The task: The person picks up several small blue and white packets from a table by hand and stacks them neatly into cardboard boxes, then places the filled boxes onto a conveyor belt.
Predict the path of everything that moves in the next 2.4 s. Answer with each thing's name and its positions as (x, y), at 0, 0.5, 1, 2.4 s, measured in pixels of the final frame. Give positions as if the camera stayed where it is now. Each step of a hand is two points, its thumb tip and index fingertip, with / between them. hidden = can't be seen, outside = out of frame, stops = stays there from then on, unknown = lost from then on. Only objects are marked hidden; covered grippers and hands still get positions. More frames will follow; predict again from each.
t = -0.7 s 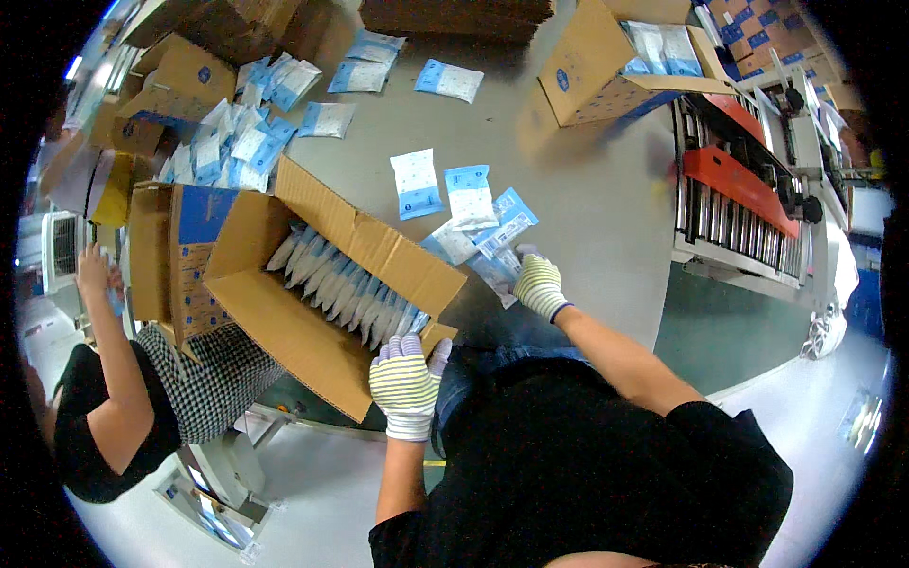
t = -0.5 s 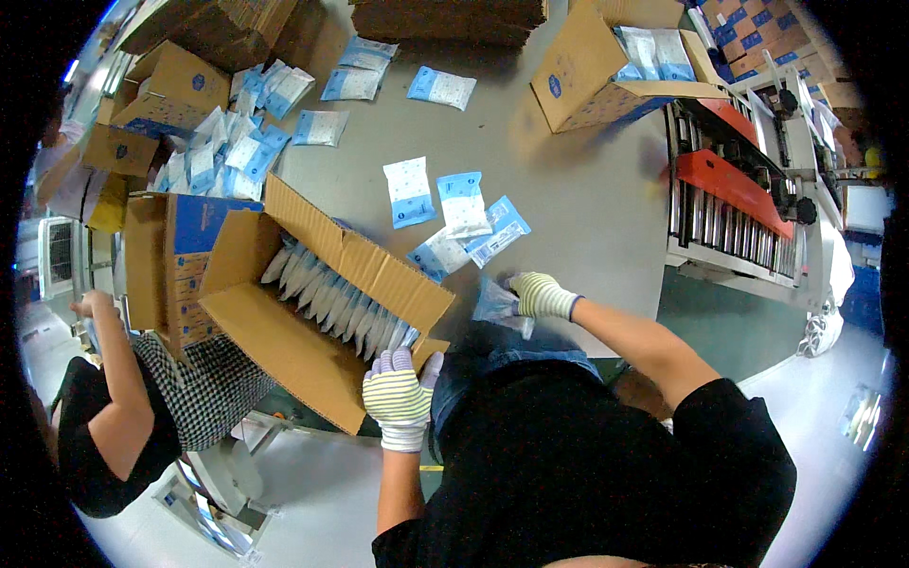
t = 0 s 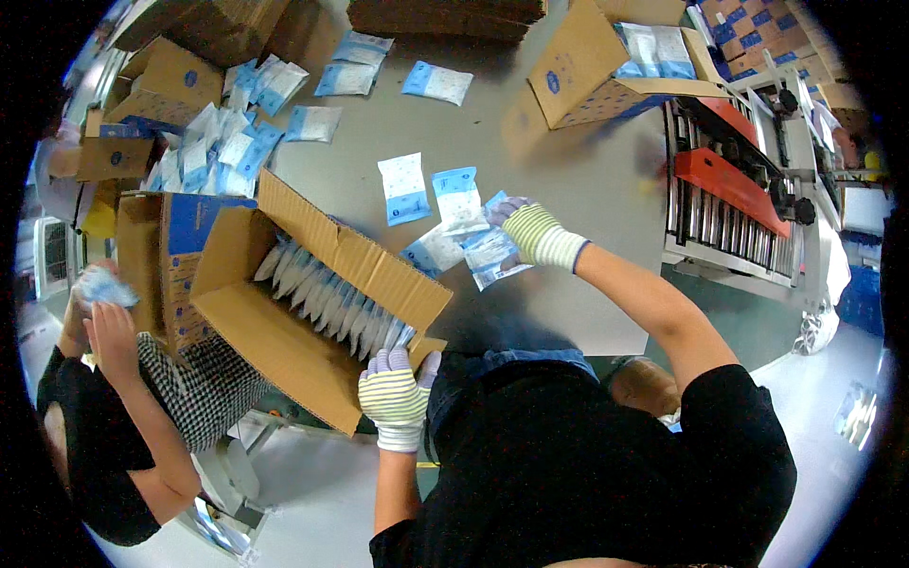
blue and white packet: (493, 257) (487, 288) (458, 218) (505, 255)
blue and white packet: (494, 223) (494, 275) (459, 216) (505, 252)
blue and white packet: (459, 200) (459, 200) (464, 197) (505, 248)
blue and white packet: (433, 251) (433, 251) (433, 251) (491, 234)
right hand: (507, 261)/(496, 219) (496, 297)/(497, 268) (456, 223)/(450, 206) (520, 275)/(511, 237)

